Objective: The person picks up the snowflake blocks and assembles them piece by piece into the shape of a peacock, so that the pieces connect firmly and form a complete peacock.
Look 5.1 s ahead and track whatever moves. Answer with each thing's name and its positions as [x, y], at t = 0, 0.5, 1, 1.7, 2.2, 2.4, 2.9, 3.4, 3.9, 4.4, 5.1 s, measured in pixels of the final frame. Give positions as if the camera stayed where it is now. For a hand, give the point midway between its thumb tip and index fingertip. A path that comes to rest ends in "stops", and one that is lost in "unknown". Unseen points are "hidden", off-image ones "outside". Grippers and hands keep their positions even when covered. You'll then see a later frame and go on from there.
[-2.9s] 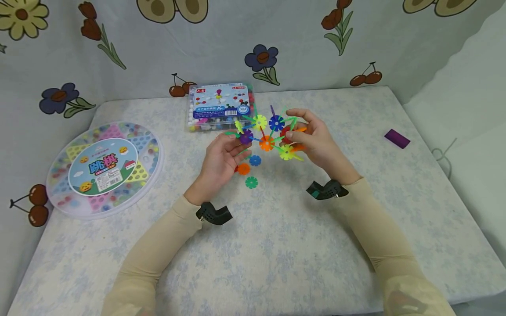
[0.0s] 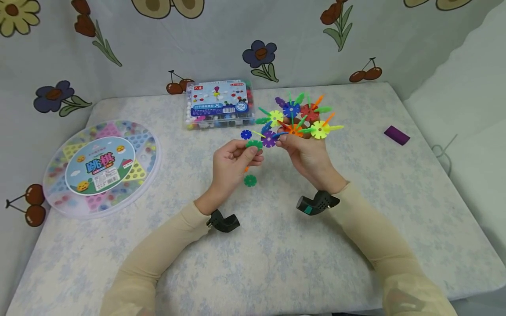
large multicolored snowflake block assembly: [295, 121] [289, 125] [297, 120] [289, 126] [282, 125] [286, 122] [286, 121] [290, 124] stops
green snowflake disc: [254, 147] [254, 146] [249, 144] [253, 149] [252, 141] [257, 136] [260, 127] [265, 136] [265, 136] hidden hidden
light blue snowflake disc: [254, 160] [254, 160] [254, 160] [254, 160] [254, 160] [254, 160] [254, 160] [254, 160] [253, 159] [253, 149] [244, 138]
green snowflake disc: hidden hidden hidden hidden hidden hidden hidden [238, 156] [237, 153] [234, 138] [234, 139]
left hand: [259, 149] [258, 150] [257, 148] [259, 152] [254, 143] [250, 141] [251, 142] [245, 141] [241, 155] [237, 139] [237, 137]
right hand: [291, 122] [282, 130] [290, 125] [284, 127] [283, 129] [287, 129] [290, 118] [305, 133] [256, 162] [258, 151] [249, 142]

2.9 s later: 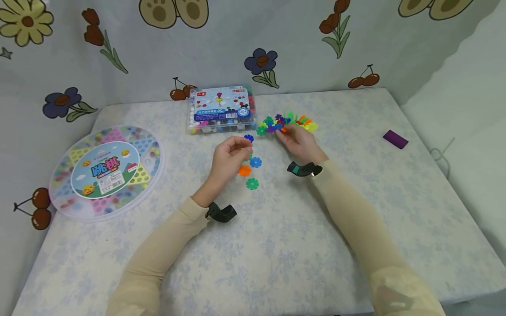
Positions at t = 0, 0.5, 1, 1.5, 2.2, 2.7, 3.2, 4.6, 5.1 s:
light blue snowflake disc: [255, 162] [255, 162] [256, 161] [256, 151] [248, 140] [242, 135] [227, 127] [242, 124] [239, 127]
green snowflake disc: hidden [241, 159] [240, 157] [237, 142] [238, 142] [234, 136] [215, 123] [231, 130] [231, 134]
green snowflake disc: hidden [246, 156] [246, 156] [246, 156] [246, 156] [246, 156] [247, 157] [250, 133] [249, 134]
left hand: [253, 145] [247, 145] [244, 158] [240, 143] [240, 140] [237, 132] [225, 124] [238, 124] [238, 123]
right hand: [291, 123] [306, 137] [258, 165] [260, 154] [252, 145] [249, 140] [251, 155] [257, 138] [256, 140]

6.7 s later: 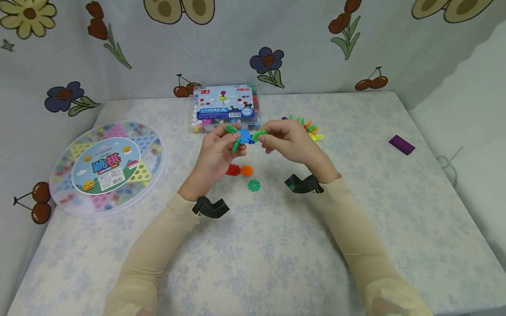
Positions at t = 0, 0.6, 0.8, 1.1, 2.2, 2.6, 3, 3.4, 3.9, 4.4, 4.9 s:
light blue snowflake disc: [244, 136] [249, 143] [250, 144] [234, 134] [235, 148] [237, 150] [240, 151] [239, 151] [246, 142] [249, 143] [249, 145]
green snowflake disc: [231, 130] [235, 133] [236, 137] [223, 137] hidden hidden hidden hidden hidden hidden hidden
green snowflake disc: [259, 135] [257, 138] [259, 138] [241, 126] [237, 136] [237, 139] [239, 140] [242, 139] [246, 130] stops
orange snowflake disc: [247, 171] [247, 171] [247, 171] [247, 171] [251, 138] [250, 140] [250, 141] [251, 141] [257, 132] stops
left hand: [242, 130] [247, 136] [250, 136] [233, 125] [239, 130] [240, 132] [242, 134] [244, 133] [246, 128] [254, 135] [255, 137]
right hand: [261, 142] [260, 145] [259, 142] [255, 151] [254, 140] [254, 141] [258, 143] [255, 144] [259, 136] stops

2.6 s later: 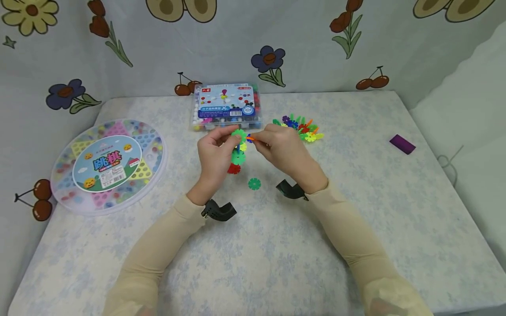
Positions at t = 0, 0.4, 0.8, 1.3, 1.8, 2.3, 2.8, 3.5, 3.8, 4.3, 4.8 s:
light blue snowflake disc: [238, 148] [242, 149] [241, 149] [248, 140] [250, 142] [250, 143] [254, 150] [295, 150] [311, 159] [317, 160] [317, 160]
green snowflake disc: [239, 137] [240, 139] [243, 137] [248, 128] [248, 129] [250, 130] [255, 137] hidden hidden hidden hidden
orange snowflake disc: [251, 139] [252, 140] [253, 140] [259, 130] [258, 132] [259, 132] [263, 135] [305, 129] [313, 143] [326, 164] [326, 164]
red snowflake disc: [232, 169] [232, 169] [232, 169] [232, 169] hidden hidden hidden hidden [234, 165] [230, 148] [232, 134]
left hand: [241, 130] [244, 132] [245, 131] [247, 127] [256, 133] [256, 136] [258, 142] [248, 154] [240, 168] [241, 147] [238, 130]
right hand: [255, 140] [259, 142] [256, 142] [260, 134] [260, 137] [259, 135] [263, 132] [303, 144] [322, 156] [258, 179] [260, 175]

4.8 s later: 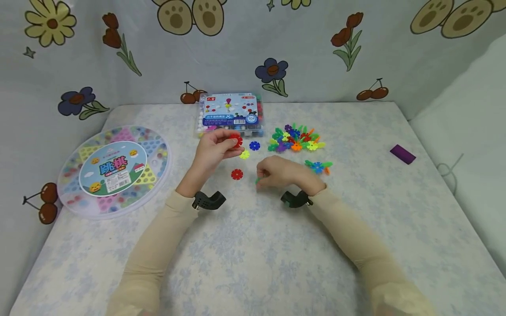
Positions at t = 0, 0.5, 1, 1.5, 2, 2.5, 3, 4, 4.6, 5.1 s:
red snowflake disc: [236, 140] [245, 143] [246, 151] [225, 140] [233, 142] [238, 144] [237, 146] [235, 147] [218, 148] [220, 142]
green snowflake disc: [258, 183] [256, 145] [255, 150] [239, 136] [235, 132] [238, 134] [239, 133] [241, 137] [223, 136] [228, 133]
red snowflake disc: [237, 175] [237, 175] [237, 175] [237, 175] [237, 175] [239, 177] [255, 142] [253, 140] [233, 141] [234, 142]
left hand: [241, 137] [249, 138] [253, 144] [245, 136] [234, 130] [238, 136] [239, 135] [240, 136] [224, 132] [228, 130]
right hand: [262, 181] [261, 151] [259, 154] [252, 151] [241, 175] [241, 177] [255, 147] [255, 142] [255, 150] [259, 148]

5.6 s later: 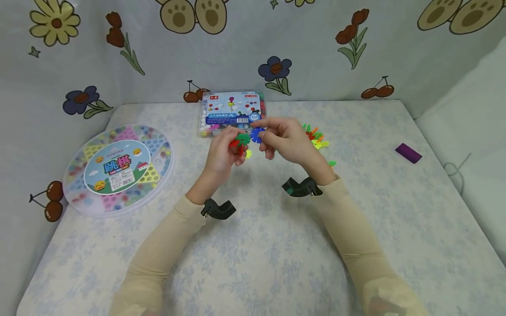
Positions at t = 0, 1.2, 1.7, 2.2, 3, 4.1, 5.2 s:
red snowflake disc: [234, 147] [222, 139] [229, 149] [232, 152] [241, 156] [238, 164] [240, 177]
green snowflake disc: [244, 139] [232, 132] [233, 139] [233, 140] [243, 145] [240, 155] hidden
red snowflake disc: [240, 151] [237, 143] [239, 148] [240, 149] [246, 155] [244, 161] [244, 173]
dark blue snowflake disc: [257, 135] [236, 123] [233, 128] [236, 131] [244, 136] [239, 151] [245, 156]
yellow snowflake disc: [247, 154] [247, 154] [249, 162] [255, 134] [253, 137] [247, 145] hidden
left hand: [243, 132] [232, 124] [232, 129] [238, 129] [249, 137] [250, 140] [261, 160]
right hand: [259, 130] [250, 143] [251, 164] [260, 139] [257, 139] [318, 125] [292, 143]

